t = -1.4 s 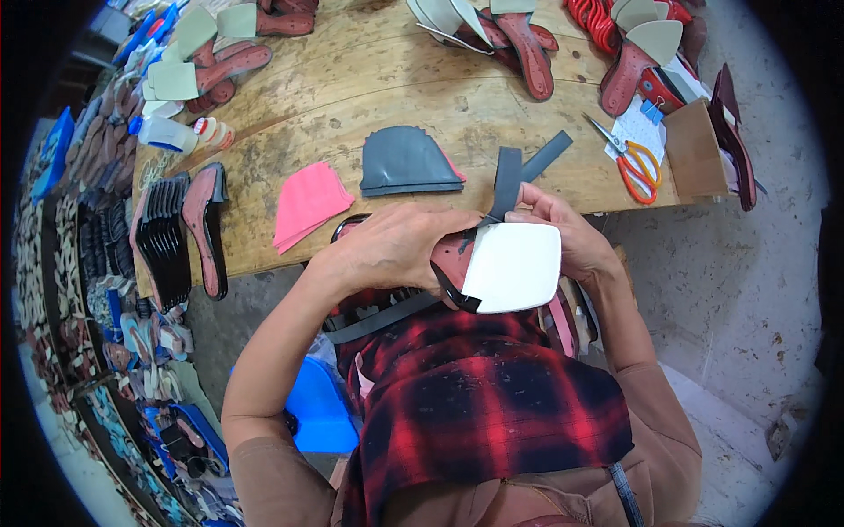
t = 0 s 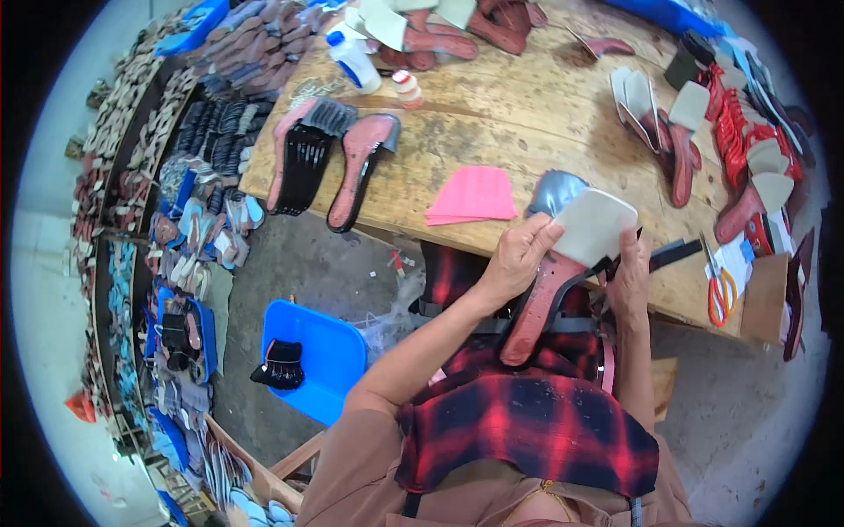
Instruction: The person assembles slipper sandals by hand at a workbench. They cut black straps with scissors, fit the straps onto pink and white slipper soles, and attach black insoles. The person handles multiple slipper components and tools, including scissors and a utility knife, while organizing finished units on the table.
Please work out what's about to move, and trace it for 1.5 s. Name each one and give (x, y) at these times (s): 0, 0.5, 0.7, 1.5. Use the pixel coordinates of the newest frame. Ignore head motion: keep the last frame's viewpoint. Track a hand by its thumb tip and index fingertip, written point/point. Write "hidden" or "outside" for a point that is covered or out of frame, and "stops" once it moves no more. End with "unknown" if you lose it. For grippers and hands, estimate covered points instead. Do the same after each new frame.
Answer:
pink and white slipper sole with black edging: (562, 267) (507, 176) (525, 186) (522, 218)
left hand: (556, 225)/(550, 239) (474, 144)/(488, 147) (503, 171)/(514, 168) (506, 175)/(532, 148)
right hand: (620, 225)/(599, 221) (550, 257)/(549, 253) (551, 258)/(556, 247) (541, 220)/(529, 231)

